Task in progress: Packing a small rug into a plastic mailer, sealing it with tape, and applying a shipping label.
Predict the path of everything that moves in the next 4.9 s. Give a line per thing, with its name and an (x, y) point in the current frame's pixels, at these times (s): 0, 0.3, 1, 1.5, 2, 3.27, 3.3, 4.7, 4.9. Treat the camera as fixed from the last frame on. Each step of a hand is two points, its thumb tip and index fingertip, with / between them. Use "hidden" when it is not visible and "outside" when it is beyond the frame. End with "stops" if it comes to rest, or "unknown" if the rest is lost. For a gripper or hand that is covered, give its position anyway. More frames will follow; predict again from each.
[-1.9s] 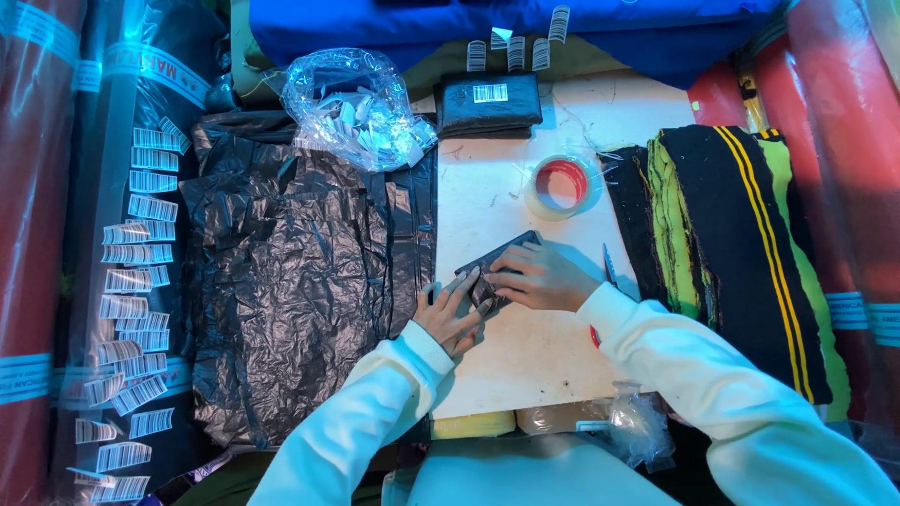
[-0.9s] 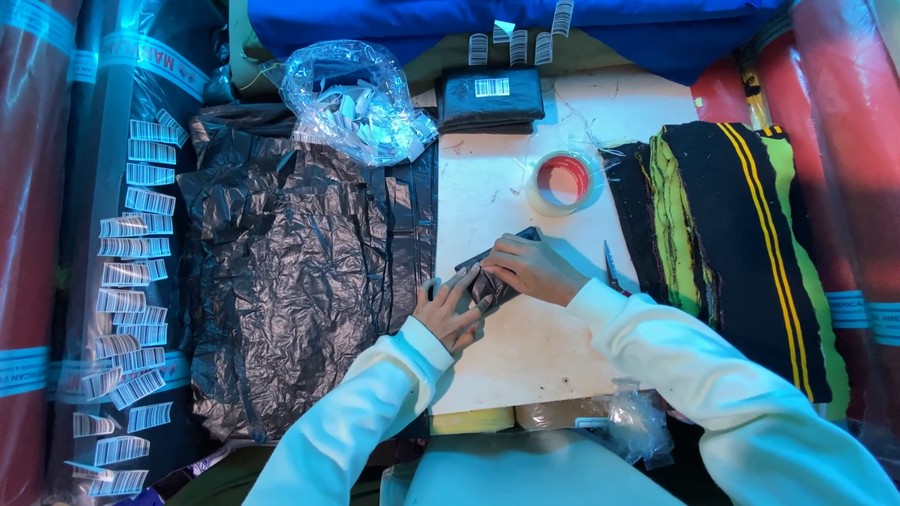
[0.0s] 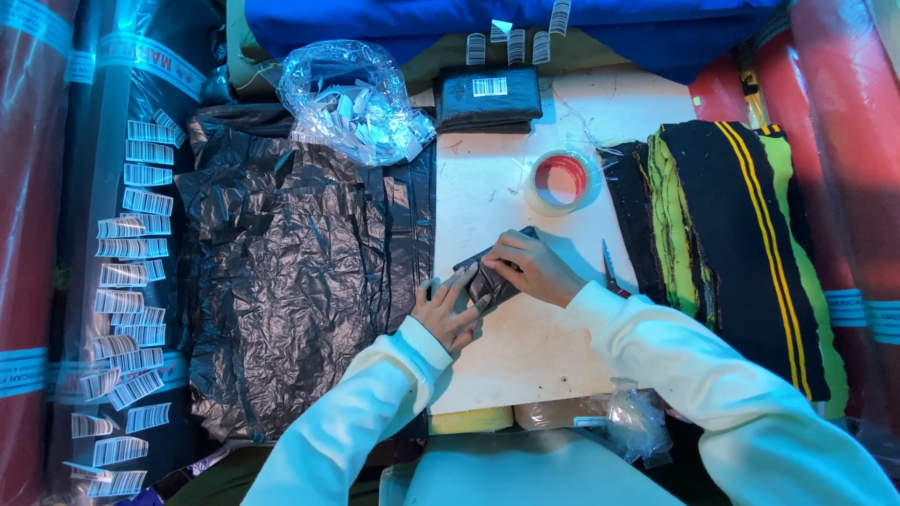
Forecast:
right hand: (487, 264)/(491, 264) (486, 265)/(491, 267) (487, 273)/(494, 276) (494, 281)/(489, 281) (492, 284)/(494, 284) (488, 274)/(501, 287) (487, 273)/(501, 287) (483, 257)/(487, 269) (483, 260)/(488, 270)

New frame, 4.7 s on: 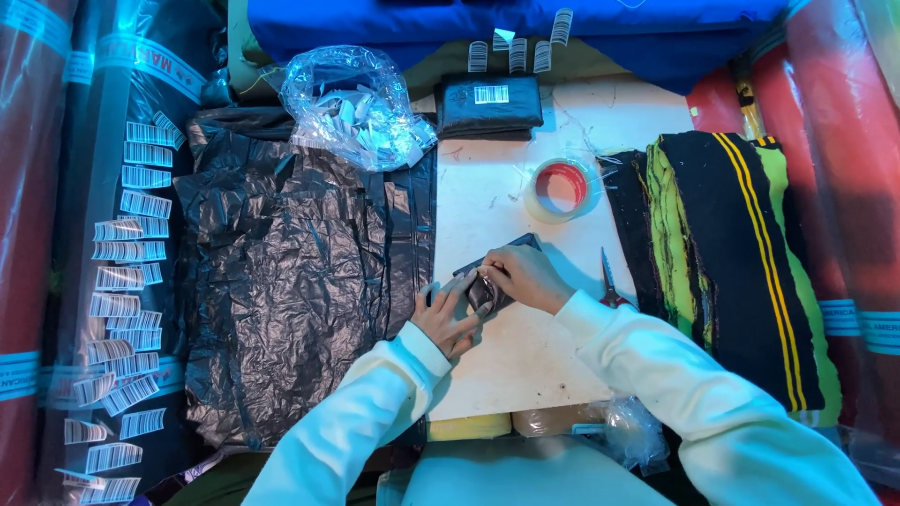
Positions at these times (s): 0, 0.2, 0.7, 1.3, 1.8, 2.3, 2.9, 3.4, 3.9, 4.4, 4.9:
left hand: (472, 331)/(467, 323) (476, 332)/(469, 322) (475, 328)/(472, 319) (473, 328)/(473, 318) (460, 324)/(459, 312) (475, 299)/(469, 267) (481, 308)/(474, 279) (484, 287)/(490, 247) (493, 317)/(476, 262) (502, 325)/(489, 259) (497, 317)/(489, 253)
right hand: (485, 265)/(489, 277) (485, 268)/(489, 278) (481, 262)/(485, 274) (479, 263)/(485, 276) (506, 245)/(500, 253) (542, 263)/(542, 239) (552, 284)/(542, 273) (481, 297)/(490, 250) (514, 297)/(507, 251) (504, 315)/(494, 263) (505, 305)/(502, 256)

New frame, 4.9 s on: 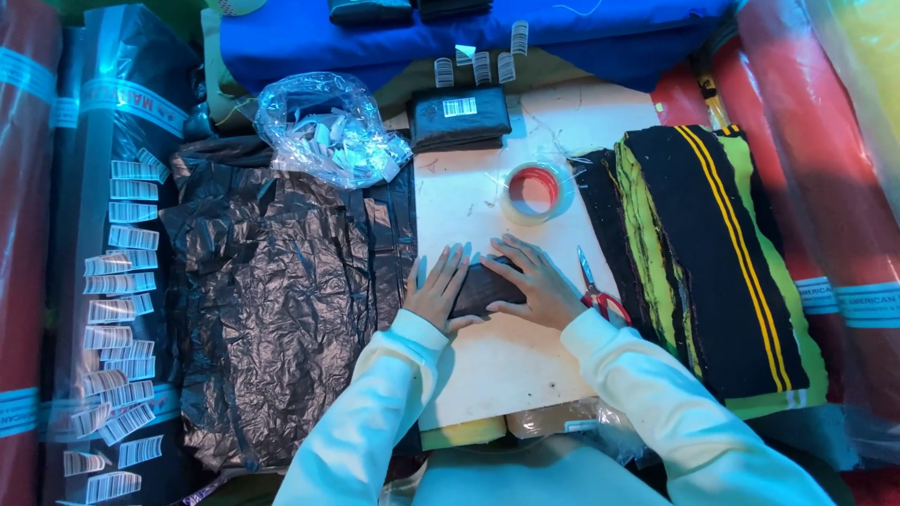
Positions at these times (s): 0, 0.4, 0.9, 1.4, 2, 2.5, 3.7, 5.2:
white barcode label: (107, 337) (107, 337) (107, 337) (107, 337) (103, 341) (301, 268) (492, 284) (484, 284)
left hand: (482, 321)/(468, 259) (484, 316)/(469, 275) (217, 309)/(213, 302) (118, 348)/(134, 328) (104, 340)/(111, 337) (222, 315)/(237, 313) (478, 314)/(443, 258) (481, 315)/(423, 257)
right hand: (487, 308)/(480, 260) (485, 311)/(478, 261) (485, 311)/(479, 261) (484, 309)/(480, 256) (484, 309)/(481, 255) (492, 308)/(495, 252) (507, 278)/(505, 290) (494, 274)/(501, 290)

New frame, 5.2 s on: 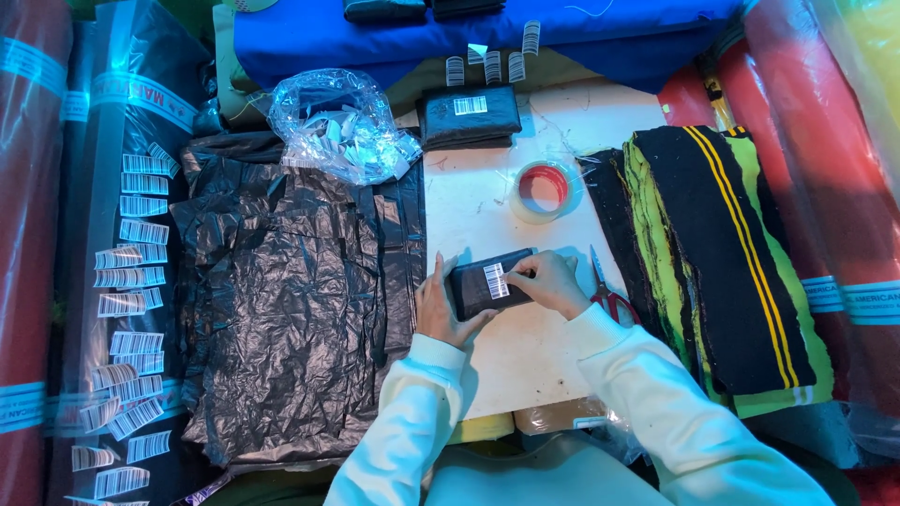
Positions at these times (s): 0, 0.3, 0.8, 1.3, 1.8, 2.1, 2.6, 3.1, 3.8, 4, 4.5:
left hand: (492, 312)/(436, 254) (492, 312)/(439, 254) (494, 311)/(441, 254) (498, 316)/(496, 281) (489, 308)/(491, 285) (493, 302)/(466, 259) stops
right hand: (506, 271)/(512, 287) (505, 270)/(512, 288) (508, 272)/(511, 286) (505, 270)/(510, 286) (529, 260)/(528, 267) (499, 300)/(489, 266) (505, 324)/(485, 299) (489, 311)/(480, 272) (484, 309)/(490, 261) (487, 308)/(498, 258) (512, 330)/(494, 294)

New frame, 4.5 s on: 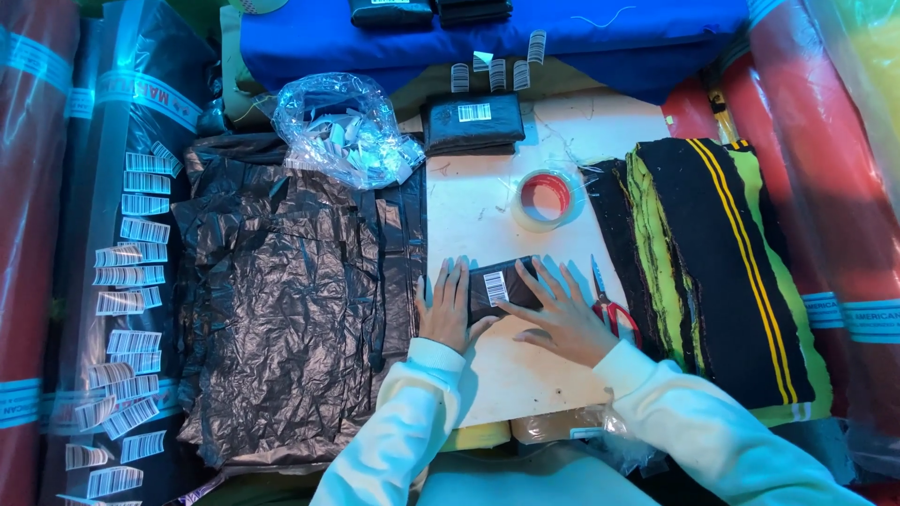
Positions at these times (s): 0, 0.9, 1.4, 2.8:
small black plastic-wrapped package: (499, 290) (498, 289) (498, 287) (466, 119)
white barcode label: (496, 288) (496, 289) (497, 287) (481, 115)
left hand: (497, 316)/(465, 265) (494, 316)/(467, 264) (495, 315)/(471, 268) (461, 290)/(434, 246)
right hand: (511, 338)/(493, 301) (504, 341)/(486, 304) (517, 340)/(504, 297) (483, 151)/(479, 90)

